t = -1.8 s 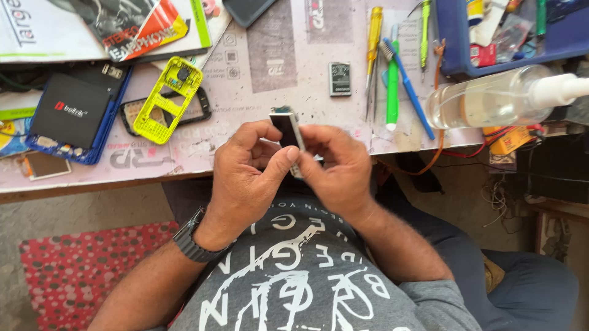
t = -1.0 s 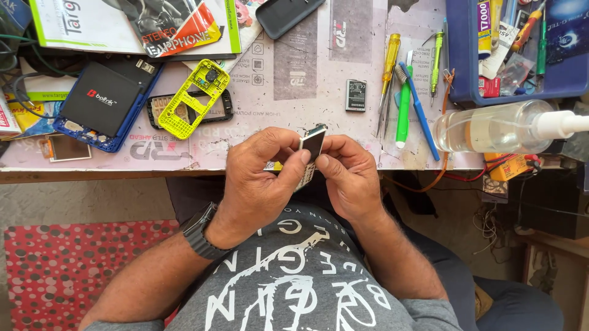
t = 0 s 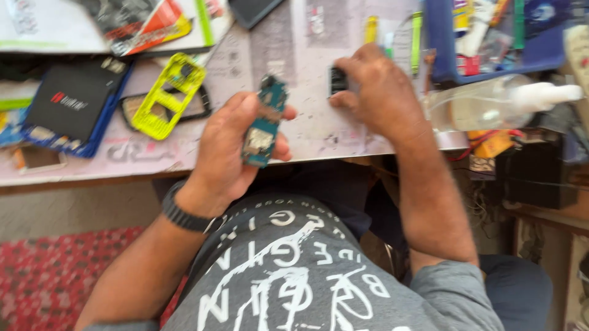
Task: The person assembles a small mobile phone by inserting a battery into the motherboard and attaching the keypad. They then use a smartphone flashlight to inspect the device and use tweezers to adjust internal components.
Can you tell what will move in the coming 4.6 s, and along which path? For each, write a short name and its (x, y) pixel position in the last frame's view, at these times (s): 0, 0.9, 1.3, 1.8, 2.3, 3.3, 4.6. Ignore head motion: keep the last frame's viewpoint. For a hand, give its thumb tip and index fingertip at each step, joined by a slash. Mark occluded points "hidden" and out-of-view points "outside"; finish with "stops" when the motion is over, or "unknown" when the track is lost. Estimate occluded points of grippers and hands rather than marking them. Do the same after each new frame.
phone motherboard with screen: (264, 121) (283, 123) (286, 125) (292, 129) (294, 136) (294, 137) (299, 133)
small black phone battery: (341, 83) (302, 108) (299, 110) (303, 122) (298, 139) (297, 142) (305, 140)
left hand: (245, 98)/(269, 107) (271, 104)/(289, 104) (270, 102)/(291, 111) (275, 109)/(295, 120) (276, 118)/(296, 128) (278, 119)/(297, 128) (278, 124)/(297, 128)
right hand: (333, 102)/(342, 64) (310, 113)/(313, 90) (306, 126)/(308, 97) (309, 145)/(316, 107) (307, 163)/(306, 133) (301, 171)/(303, 140) (308, 165)/(340, 111)

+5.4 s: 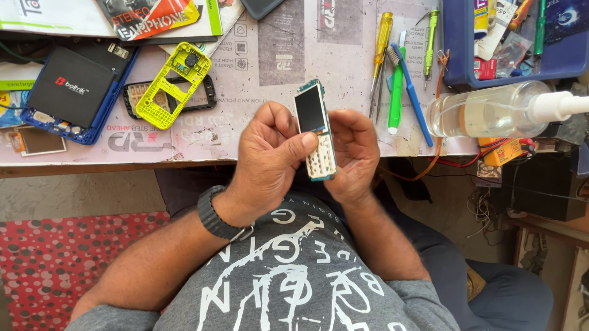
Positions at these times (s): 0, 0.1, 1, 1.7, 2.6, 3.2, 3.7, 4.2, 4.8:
phone motherboard with screen: (315, 131) (308, 125) (293, 114) stops
left hand: (307, 136)/(287, 127) (305, 132)/(278, 123) (296, 125)/(265, 118) stops
right hand: (315, 158)/(339, 114) (320, 148)/(329, 115) (310, 127)/(310, 122) stops

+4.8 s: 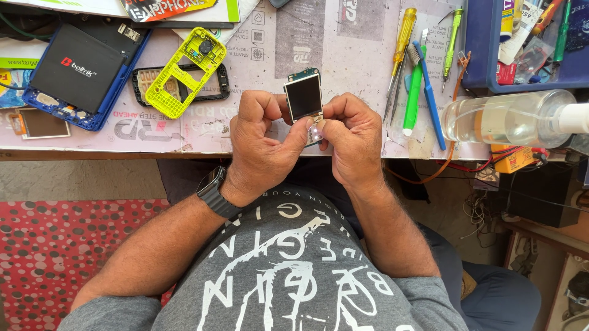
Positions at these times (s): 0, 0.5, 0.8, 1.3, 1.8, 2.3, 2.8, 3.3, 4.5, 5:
phone motherboard with screen: (306, 109) (304, 107) (304, 107) (304, 107) (317, 102) stops
left hand: (308, 120)/(278, 111) (307, 118)/(277, 111) (307, 118)/(275, 112) (307, 119)/(276, 112) (299, 115)/(291, 85) (307, 123)/(302, 91) (307, 122)/(286, 92) (309, 120)/(285, 96) stops

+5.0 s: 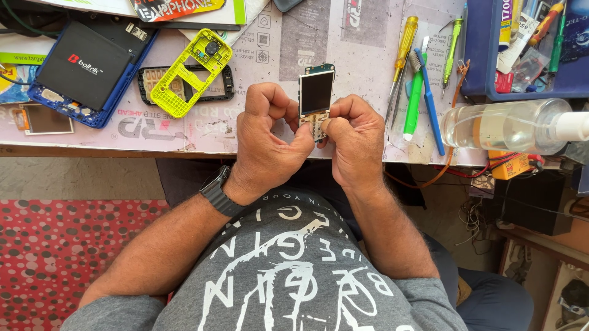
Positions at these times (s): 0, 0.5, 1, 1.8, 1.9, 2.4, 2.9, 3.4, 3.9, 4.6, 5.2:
phone motherboard with screen: (316, 105) (314, 105) (311, 103) (310, 104) (310, 104) (310, 104) (312, 113) (240, 111) (185, 149) (298, 109) (301, 106)
left hand: (310, 122)/(287, 101) (312, 122)/(285, 103) (305, 123)/(281, 102) (303, 124)/(278, 104) (302, 124)/(278, 103) (302, 124)/(278, 103) (306, 129)/(286, 95) (222, 134)/(193, 85) (183, 167)/(143, 140) (289, 126)/(269, 94) (290, 124)/(269, 98)
right hand: (327, 122)/(327, 118) (325, 122)/(325, 118) (343, 118)/(328, 102) (358, 119)/(348, 105) (358, 119)/(348, 105) (359, 120)/(350, 105) (343, 105)/(332, 96) (322, 88)/(313, 80) (286, 151)/(273, 122) (351, 89)/(334, 94) (339, 110)/(348, 87)

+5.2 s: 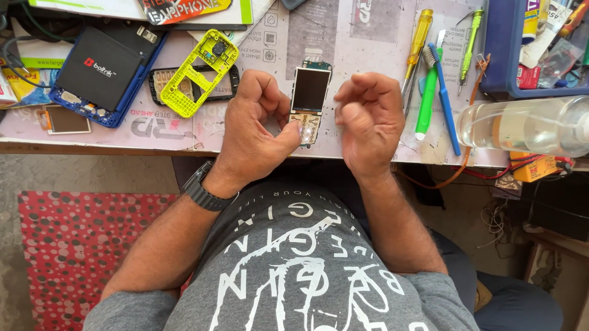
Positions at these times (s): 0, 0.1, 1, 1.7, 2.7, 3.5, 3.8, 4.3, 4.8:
phone motherboard with screen: (309, 105) (310, 105) (314, 108) (316, 112) (311, 108) (317, 113) stops
left hand: (299, 122)/(277, 96) (299, 123)/(276, 96) (304, 124)/(284, 99) (308, 127)/(284, 101) (300, 126)/(278, 97) (304, 130)/(284, 104) stops
right hand: (349, 109)/(358, 84) (339, 116)/(357, 83) (320, 126)/(341, 75) (319, 124)/(339, 81) (334, 122)/(353, 80) (331, 118)/(344, 73) (322, 109)/(328, 94) (324, 104)/(326, 96) (324, 103)/(326, 95)

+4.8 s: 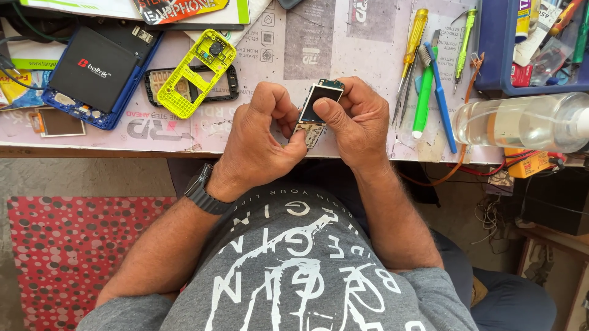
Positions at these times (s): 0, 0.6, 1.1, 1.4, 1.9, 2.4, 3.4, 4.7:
phone motherboard with screen: (318, 115) (297, 100) (295, 99) (299, 100) (299, 99) (301, 100) (293, 95) (291, 104)
left hand: (304, 130)/(287, 104) (294, 120)/(262, 100) (292, 119)/(259, 99) (293, 121)/(263, 101) (295, 120)/(262, 100) (295, 122)/(265, 102) (305, 128)/(288, 93) (275, 109)/(292, 84)
right hand: (322, 102)/(323, 94) (314, 122)/(311, 105) (311, 123)/(308, 115) (314, 121)/(311, 117) (318, 123)/(310, 115) (317, 120)/(311, 116) (302, 125)/(311, 109) (299, 136)/(313, 104)

